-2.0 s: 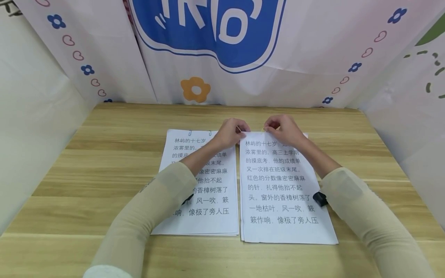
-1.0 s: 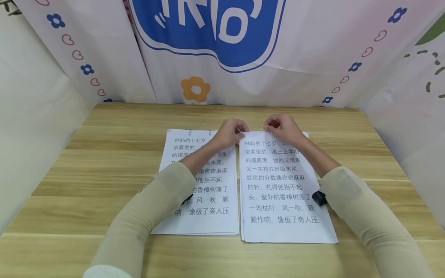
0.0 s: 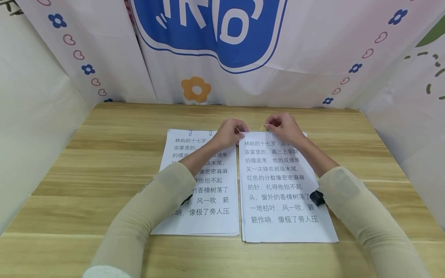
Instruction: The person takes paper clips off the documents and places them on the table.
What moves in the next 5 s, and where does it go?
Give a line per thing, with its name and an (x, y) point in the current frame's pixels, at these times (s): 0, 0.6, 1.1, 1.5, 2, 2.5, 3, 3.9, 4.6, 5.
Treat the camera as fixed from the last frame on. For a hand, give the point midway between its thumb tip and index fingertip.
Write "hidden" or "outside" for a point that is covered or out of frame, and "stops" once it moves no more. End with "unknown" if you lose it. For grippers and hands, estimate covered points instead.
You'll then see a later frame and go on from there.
left hand: (239, 134) (240, 135) (240, 135) (240, 135) (239, 135) (239, 134) (239, 134) (241, 134) (231, 130) (221, 131)
right hand: (259, 126) (260, 125) (259, 124) (260, 124) (260, 124) (259, 124) (261, 125) (259, 123) (246, 126) (236, 129)

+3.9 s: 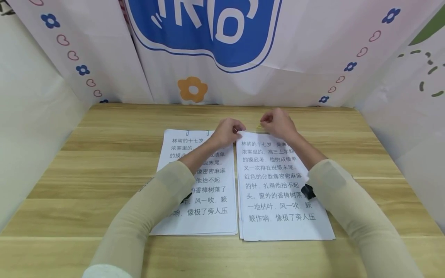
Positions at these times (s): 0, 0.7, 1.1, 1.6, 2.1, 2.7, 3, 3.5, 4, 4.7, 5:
left hand: (238, 133) (228, 130) (218, 131) (204, 130) (191, 131) (178, 129) (174, 129) (168, 130) stops
right hand: (255, 123) (243, 126) (233, 129) (226, 130) (224, 130) (221, 131) (220, 132) (220, 133) (220, 132) stops

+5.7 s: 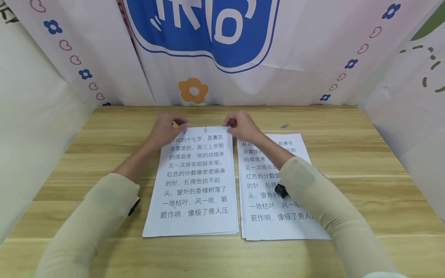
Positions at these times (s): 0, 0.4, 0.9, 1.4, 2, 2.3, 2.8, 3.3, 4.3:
left hand: (181, 124) (196, 127) (199, 127) stops

